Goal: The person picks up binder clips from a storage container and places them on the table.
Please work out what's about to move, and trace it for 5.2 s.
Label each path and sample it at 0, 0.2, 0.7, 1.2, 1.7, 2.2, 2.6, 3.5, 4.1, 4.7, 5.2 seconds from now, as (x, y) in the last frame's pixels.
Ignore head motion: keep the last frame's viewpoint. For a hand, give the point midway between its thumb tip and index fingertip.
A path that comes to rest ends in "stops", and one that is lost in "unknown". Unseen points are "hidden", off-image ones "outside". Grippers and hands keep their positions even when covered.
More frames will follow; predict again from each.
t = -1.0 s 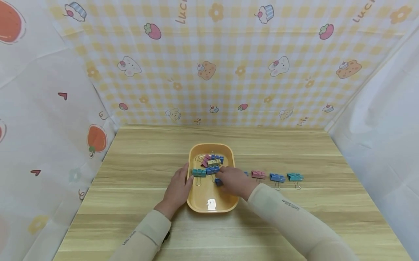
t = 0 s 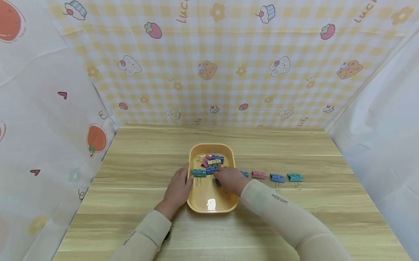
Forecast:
blue binder clip: (218, 182) (218, 182) (218, 182) (218, 183) (217, 183) (217, 182) (219, 179) (221, 173) (229, 169) (245, 166) (256, 167)
right hand: (217, 186) (217, 185) (217, 185) (216, 185) (216, 187) (213, 183) (215, 181) (218, 175) (225, 171) (242, 167) (252, 170)

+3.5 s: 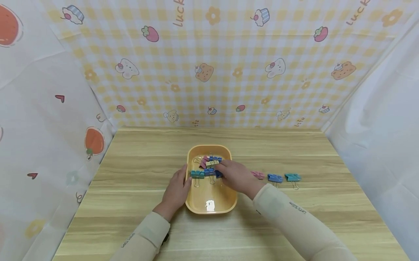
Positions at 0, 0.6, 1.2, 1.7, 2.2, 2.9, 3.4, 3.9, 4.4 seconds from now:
blue binder clip: (219, 174) (226, 170) (243, 166) (254, 167) (265, 166) (283, 167) (290, 168) (296, 169) (302, 171)
right hand: (216, 176) (223, 172) (240, 167) (249, 170) (263, 168) (281, 168) (288, 169) (294, 171) (302, 173)

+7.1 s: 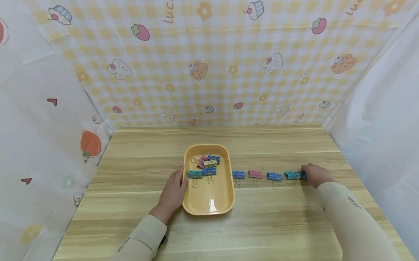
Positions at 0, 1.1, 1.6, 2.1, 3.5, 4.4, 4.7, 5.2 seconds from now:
right hand: (306, 177) (306, 176) (302, 177) (298, 177) (263, 169) (230, 171) (221, 172) (212, 174)

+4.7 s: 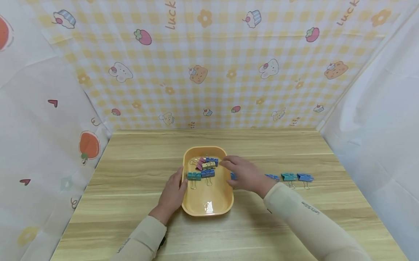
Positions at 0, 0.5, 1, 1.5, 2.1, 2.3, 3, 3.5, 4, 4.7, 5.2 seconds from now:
right hand: (221, 172) (211, 175) (206, 177) (203, 178) (201, 178) (201, 178) (201, 177) (201, 178) (201, 179) (198, 176) (203, 180)

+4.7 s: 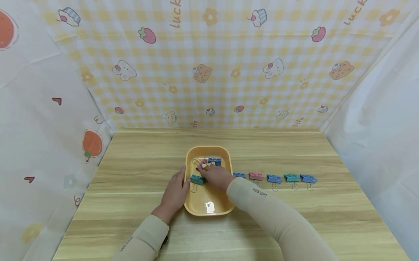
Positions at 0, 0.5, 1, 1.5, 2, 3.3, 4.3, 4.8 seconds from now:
blue binder clip: (206, 180) (207, 180) (208, 179) (211, 174) (218, 169) (237, 172) (245, 179) (243, 184)
right hand: (200, 175) (206, 180) (204, 178) (206, 176) (213, 171) (232, 173) (240, 181) (238, 186)

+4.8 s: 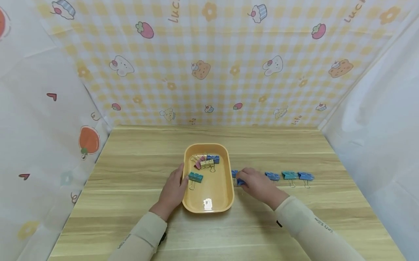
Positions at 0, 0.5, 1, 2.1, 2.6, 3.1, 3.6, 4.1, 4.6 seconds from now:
blue binder clip: (241, 182) (239, 188) (237, 192) (236, 195) (237, 196) stops
right hand: (237, 184) (234, 190) (232, 195) (232, 197) (231, 198) (234, 199) (237, 193) (225, 182) (202, 178)

